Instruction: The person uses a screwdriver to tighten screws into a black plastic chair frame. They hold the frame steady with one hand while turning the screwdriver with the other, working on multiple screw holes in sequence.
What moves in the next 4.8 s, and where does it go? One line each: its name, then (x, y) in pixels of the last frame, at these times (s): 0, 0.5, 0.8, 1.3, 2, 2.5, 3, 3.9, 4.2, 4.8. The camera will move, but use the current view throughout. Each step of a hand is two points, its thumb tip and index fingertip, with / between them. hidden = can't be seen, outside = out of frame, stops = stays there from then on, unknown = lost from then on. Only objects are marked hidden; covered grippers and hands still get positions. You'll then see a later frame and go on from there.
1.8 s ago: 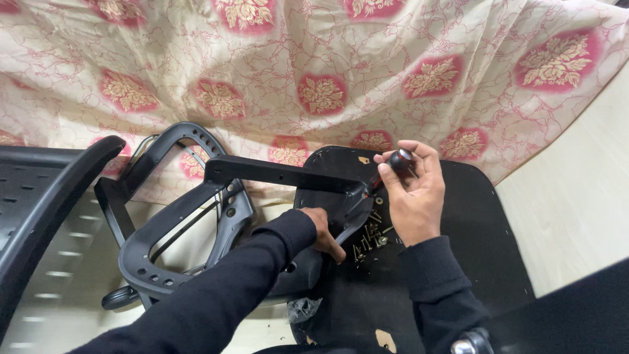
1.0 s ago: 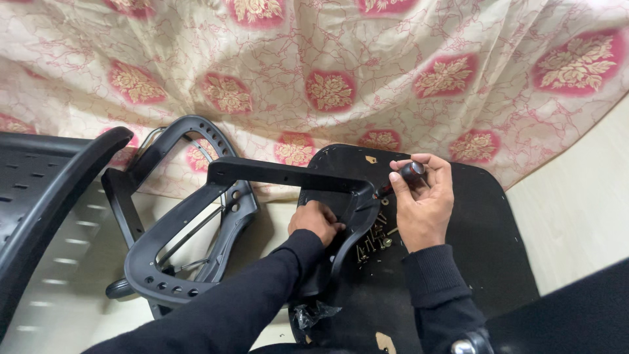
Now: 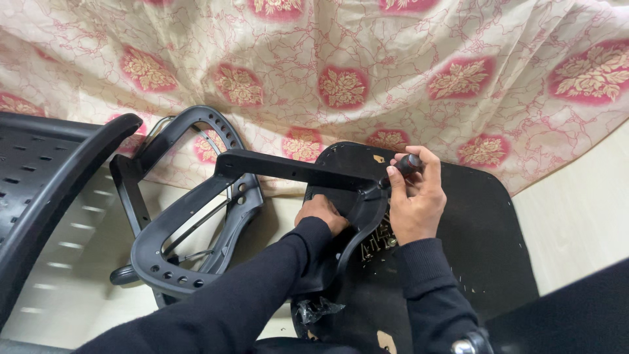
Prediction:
red and black screwdriver: (396, 173) (399, 174) (399, 175) (398, 175) (394, 172) (395, 169) (397, 165) (392, 160) stops
right hand: (392, 168)/(409, 149) (396, 168)/(415, 149) (396, 168)/(416, 150) (395, 168)/(413, 150) (390, 166)/(409, 144) (393, 162)/(411, 137) (397, 158)/(416, 134) (392, 144)/(403, 126) (395, 137)/(403, 126) (400, 140)/(408, 128)

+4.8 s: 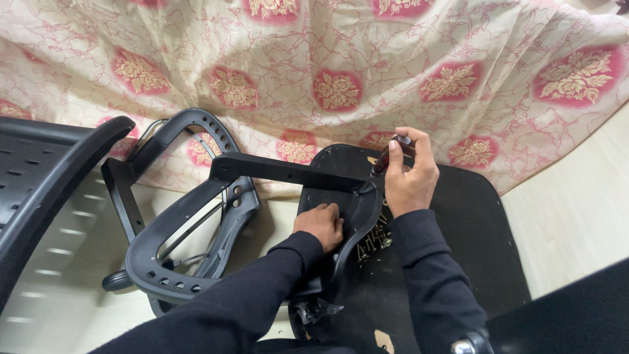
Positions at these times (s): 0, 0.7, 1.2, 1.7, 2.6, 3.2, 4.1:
right hand: (393, 142)/(400, 130) (388, 155)/(410, 129) (389, 157)/(410, 132) (383, 131)/(392, 128) (375, 134)/(386, 128) (379, 134)/(390, 130) (376, 138)/(384, 127)

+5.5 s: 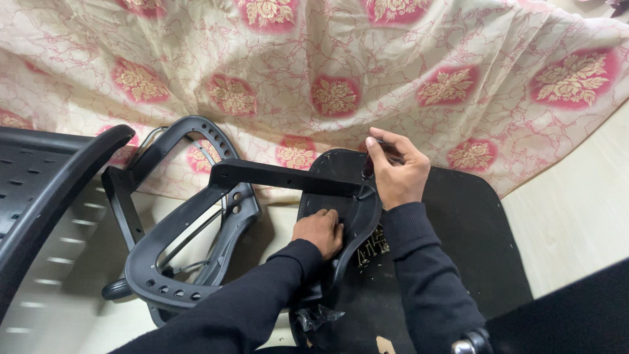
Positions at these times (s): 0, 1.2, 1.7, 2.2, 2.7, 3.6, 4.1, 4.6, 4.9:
red and black screwdriver: (371, 162) (377, 160) (374, 162) (378, 162) (378, 161) (388, 163) (383, 159) stops
left hand: (340, 225)/(332, 223) (342, 226)/(332, 225) (342, 226)/(333, 226) (342, 228)/(333, 227) (377, 246)/(334, 223) (362, 252)/(334, 225) stops
right hand: (369, 140)/(374, 130) (380, 141)/(390, 139) (372, 143)/(386, 143) (382, 143)/(389, 132) (375, 142)/(386, 135) (394, 149)/(402, 138) (387, 147)/(393, 136) stops

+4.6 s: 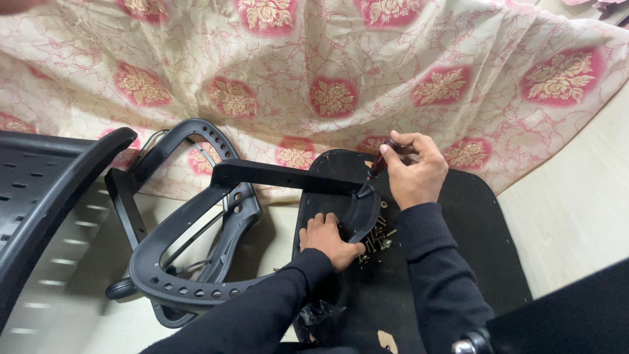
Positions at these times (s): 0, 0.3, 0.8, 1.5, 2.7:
right hand: (385, 146)/(393, 136) (386, 146)/(391, 133) (380, 145)/(389, 140) (382, 145)/(392, 138) (371, 145)/(379, 140)

